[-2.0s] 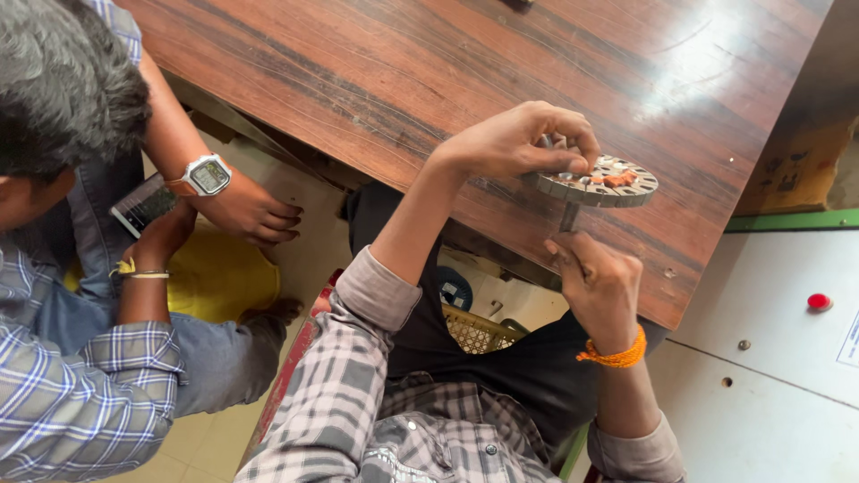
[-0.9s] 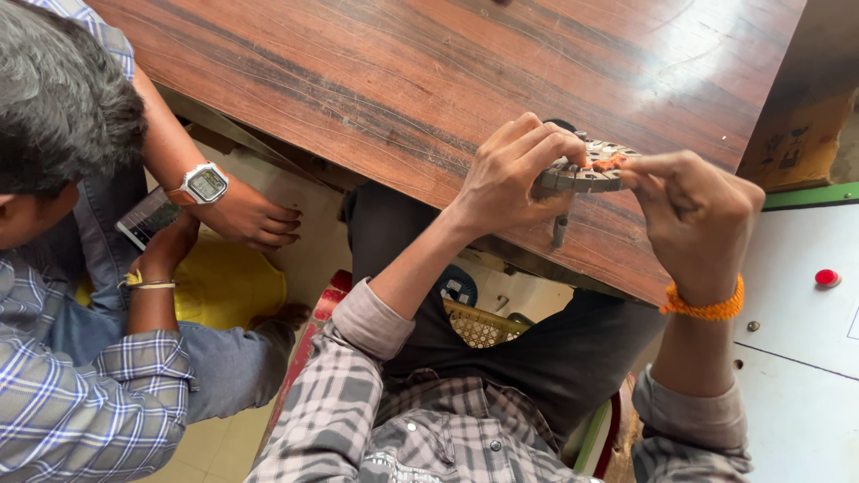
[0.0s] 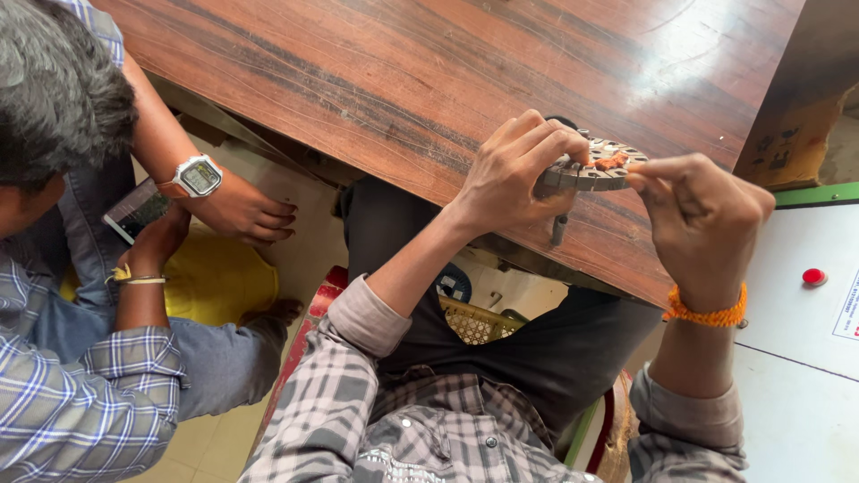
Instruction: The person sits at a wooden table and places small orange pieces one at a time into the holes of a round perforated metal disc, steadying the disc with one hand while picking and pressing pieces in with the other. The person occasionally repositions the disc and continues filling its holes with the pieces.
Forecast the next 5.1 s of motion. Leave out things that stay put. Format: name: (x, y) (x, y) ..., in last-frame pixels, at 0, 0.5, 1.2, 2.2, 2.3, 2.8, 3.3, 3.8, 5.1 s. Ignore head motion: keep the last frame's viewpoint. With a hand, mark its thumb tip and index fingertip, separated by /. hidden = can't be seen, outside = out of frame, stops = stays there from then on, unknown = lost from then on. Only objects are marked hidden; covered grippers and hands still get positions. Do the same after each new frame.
round slotted metal disc on a shaft: (591, 165) (591, 163) (590, 162) (584, 157) (585, 158) (590, 158) (586, 156) (586, 156) (579, 144)
thin copper wire: (615, 170) (603, 180) hidden (566, 184) (573, 186) (604, 196) (591, 190) hidden (563, 167)
left hand: (572, 184)/(582, 155) (571, 185)/(579, 154) (577, 181)/(572, 152) (573, 161)/(583, 154) (575, 153)/(584, 151) (583, 187)/(596, 145) (568, 179)/(583, 144) (563, 178)/(582, 138) (563, 146)/(573, 139)
right hand: (634, 169)/(641, 168) (621, 176)/(633, 180) (609, 99)/(621, 95) (564, 199)/(573, 195) (557, 211)/(559, 206) (627, 209)/(629, 203) (604, 192)/(613, 189) (610, 182)/(626, 184) (558, 187)/(575, 179)

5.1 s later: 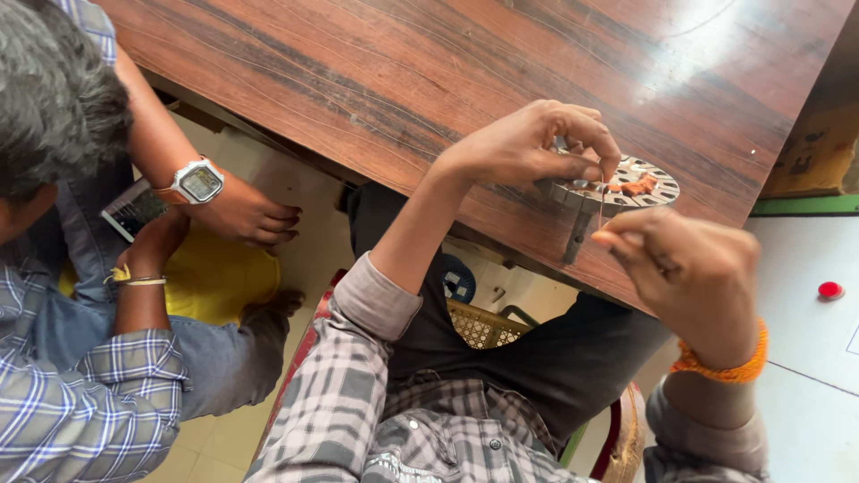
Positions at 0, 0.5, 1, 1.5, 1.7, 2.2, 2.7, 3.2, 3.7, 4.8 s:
round slotted metal disc on a shaft: (617, 182) (615, 187) (613, 193) (612, 191) (612, 186) (615, 184) (619, 192) (610, 202) (608, 196) (607, 195)
thin copper wire: (601, 211) (617, 220) (633, 230) (621, 221) (616, 217) (604, 208) hidden hidden hidden (636, 163)
left hand: (600, 185)/(610, 176) (589, 223)/(634, 183) (584, 209)/(618, 190) (584, 180)/(612, 131) (622, 169)/(603, 64) (594, 189)/(605, 182) (613, 222)/(636, 180) (585, 221)/(613, 192) (576, 218)/(600, 185) (576, 218)/(603, 180)
right hand: (595, 232)/(613, 225) (590, 265)/(583, 257) (663, 236)/(670, 233) (636, 125)/(646, 127) (627, 126)/(643, 124) (603, 227)/(620, 221) (625, 261)/(622, 257) (628, 233)/(643, 232) (627, 215)/(640, 214) (659, 133)/(669, 137)

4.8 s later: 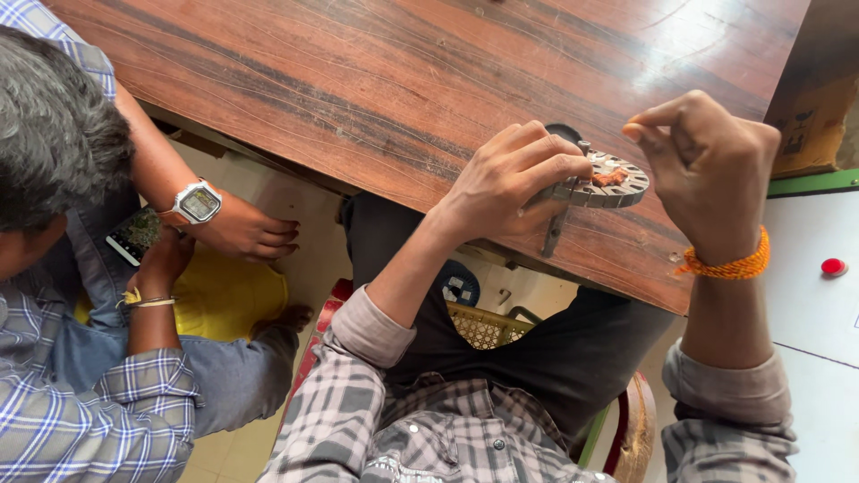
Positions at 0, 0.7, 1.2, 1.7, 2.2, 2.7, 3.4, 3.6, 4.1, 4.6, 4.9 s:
thin copper wire: (615, 146) hidden hidden (612, 214) hidden hidden hidden hidden hidden (573, 195) (585, 201)
left hand: (566, 204)/(586, 164) (581, 170)/(590, 161) (565, 230)/(596, 168) (574, 204)/(588, 173) (574, 205)/(589, 169) (574, 203)/(589, 170) (572, 205)/(587, 168) (570, 205)/(584, 165) (595, 162)/(592, 110) (555, 159)/(570, 175) (556, 158)/(565, 173)
right hand: (633, 116)/(642, 119) (597, 175)/(614, 165) (568, 242)/(562, 238) (621, 228)/(635, 230) (616, 189)/(628, 192) (620, 178)/(632, 177) (631, 149)/(649, 153) (628, 123)/(645, 124) (601, 107)/(623, 108) (574, 214)/(589, 209) (576, 217)/(584, 219)

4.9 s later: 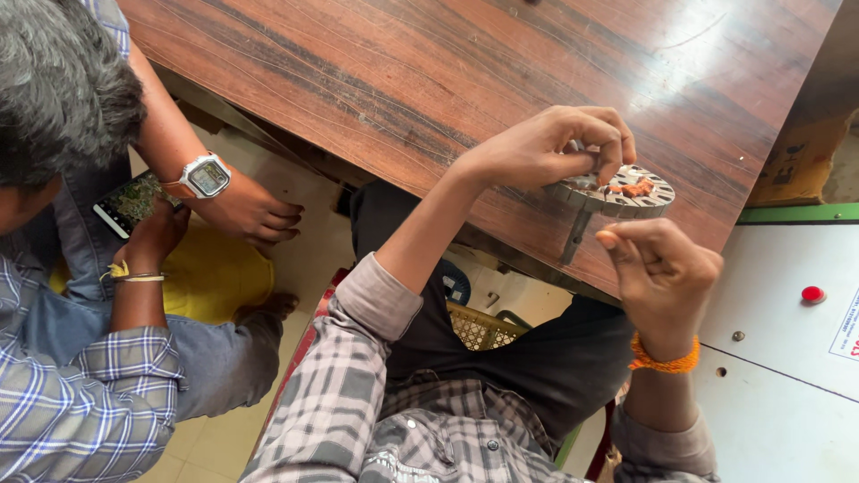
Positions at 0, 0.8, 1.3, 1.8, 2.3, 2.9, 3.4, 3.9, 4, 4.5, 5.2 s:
round slotted metal disc on a shaft: (613, 189) (619, 194) (615, 191) (611, 189) (611, 182) (624, 194) (627, 195) (627, 192) (629, 192) (630, 186) (633, 174)
thin copper wire: (616, 213) (645, 232) (629, 221) (614, 211) (597, 200) hidden hidden hidden hidden hidden (624, 192)
left hand: (587, 167)/(596, 184) (590, 210)/(626, 191) (592, 211)/(631, 189) (624, 168)/(627, 156) (597, 181)/(605, 177) (622, 223)/(657, 186) (596, 223)/(629, 194) (597, 213)/(631, 191) (601, 212)/(633, 189) (621, 216)/(649, 152) (615, 172)/(626, 166)
right hand: (604, 228)/(612, 230) (668, 237)/(674, 244) (670, 165)/(680, 170) (630, 130)/(653, 126) (598, 214)/(610, 208) (603, 248)/(604, 245) (650, 246)/(655, 243) (650, 203)/(661, 205) (647, 214)/(662, 215) (659, 144)/(670, 145) (626, 209)/(640, 198)

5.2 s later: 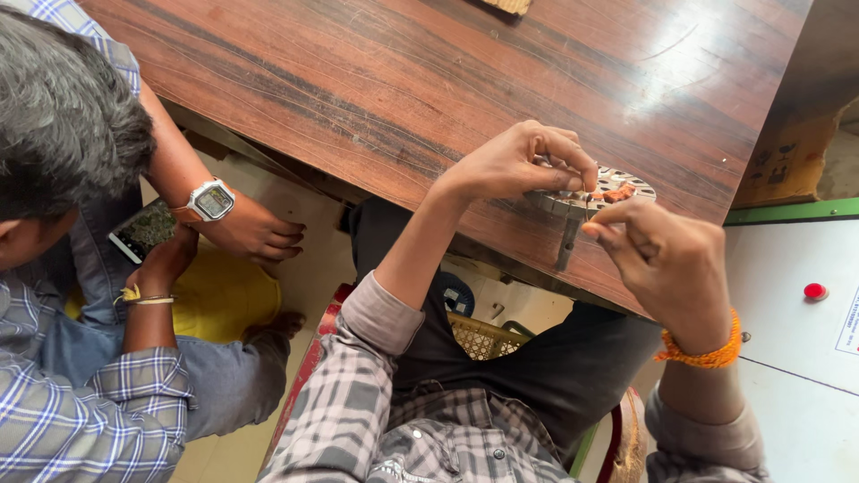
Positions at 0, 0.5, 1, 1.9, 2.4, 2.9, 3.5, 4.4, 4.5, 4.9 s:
thin copper wire: (587, 211) (601, 222) (615, 234) hidden hidden hidden hidden (618, 228) (614, 232) (621, 229)
left hand: (580, 192)/(591, 186) (587, 216)/(619, 182) (574, 222)/(603, 193) (574, 205)/(604, 176) (576, 206)/(603, 183) (589, 190)/(594, 159) (594, 185)/(599, 181) (585, 206)/(597, 182) (586, 211)/(600, 183) (588, 216)/(601, 183)
right hand: (590, 227)/(601, 216) (588, 260)/(585, 250) (628, 238)/(636, 235) (622, 161)/(630, 162) (609, 155)/(616, 150) (603, 132)/(628, 129) (595, 201)/(625, 201) (639, 244)/(642, 243) (632, 249)/(636, 248) (643, 243)/(643, 240)

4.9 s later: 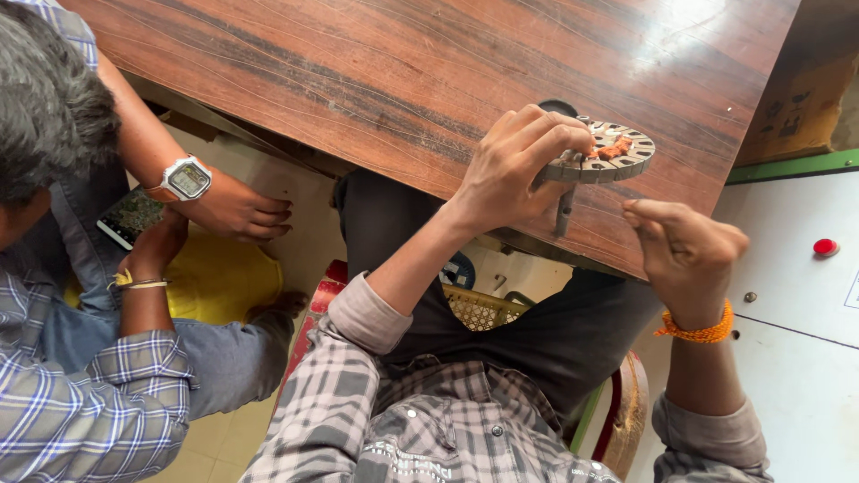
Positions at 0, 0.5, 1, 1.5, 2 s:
left hand: (576, 182)/(588, 145) (575, 179)/(586, 143) (578, 176)/(587, 140) (576, 177)/(587, 139) (589, 121)/(575, 123)
right hand: (635, 207)/(635, 204) (636, 154)/(644, 158) (630, 144)/(644, 147) (639, 145)/(650, 142) (604, 76)/(621, 70)

